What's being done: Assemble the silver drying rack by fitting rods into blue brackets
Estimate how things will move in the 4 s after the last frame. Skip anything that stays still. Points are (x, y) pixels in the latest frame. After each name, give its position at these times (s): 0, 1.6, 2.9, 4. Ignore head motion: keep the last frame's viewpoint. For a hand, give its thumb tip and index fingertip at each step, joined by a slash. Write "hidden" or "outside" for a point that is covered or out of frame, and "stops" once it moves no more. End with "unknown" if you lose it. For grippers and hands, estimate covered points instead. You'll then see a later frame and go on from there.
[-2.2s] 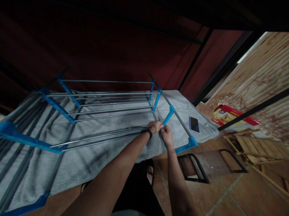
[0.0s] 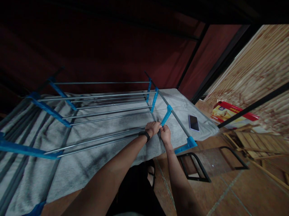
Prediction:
silver drying rack frame with blue brackets: (111, 122) (114, 128) (113, 127) (110, 126)
silver metal rod: (107, 138) (116, 137) (116, 138) (113, 140)
left hand: (161, 126)/(160, 125) (47, 161)/(38, 154) (43, 161)/(45, 154) (49, 159)/(50, 153)

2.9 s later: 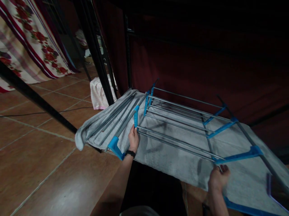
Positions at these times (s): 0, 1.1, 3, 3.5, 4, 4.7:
silver drying rack frame with blue brackets: (178, 131) (178, 130) (170, 124) (170, 124) (171, 126) (175, 129)
silver metal rod: (177, 141) (176, 142) (170, 136) (170, 135) (171, 136) (176, 138)

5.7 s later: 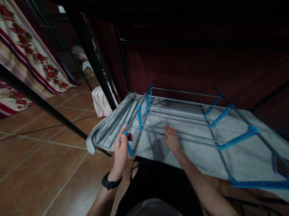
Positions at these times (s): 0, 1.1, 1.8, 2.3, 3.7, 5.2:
silver metal rod: hidden (126, 120) (126, 121) (124, 121) (173, 144) (176, 132)
left hand: (124, 135)/(128, 128) (122, 141)/(123, 135) (121, 140)/(121, 136) (121, 136)/(121, 136) (147, 158)/(150, 152) (159, 137)/(157, 134)
right hand: (167, 135)/(163, 127) (166, 150)/(162, 144) (166, 150)/(162, 144) (166, 150)/(162, 144) (171, 148)/(166, 143) (207, 127)/(206, 126)

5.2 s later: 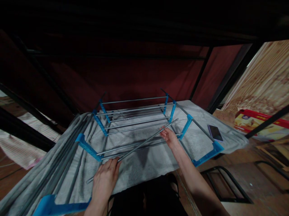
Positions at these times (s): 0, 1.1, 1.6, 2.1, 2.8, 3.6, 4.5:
silver metal rod: (140, 146) (143, 135) (144, 135) (142, 132) (136, 130) (134, 132) (147, 132)
left hand: (119, 164)/(118, 160) (117, 146)/(119, 144) (116, 145)/(118, 143) (112, 141)/(115, 137) (109, 142)/(112, 135) (111, 142)/(111, 134) (60, 157)/(64, 151)

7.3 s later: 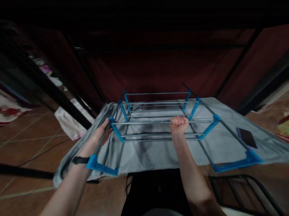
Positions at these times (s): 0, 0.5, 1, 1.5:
silver metal rod: (163, 122) (168, 124) (170, 124) (171, 123)

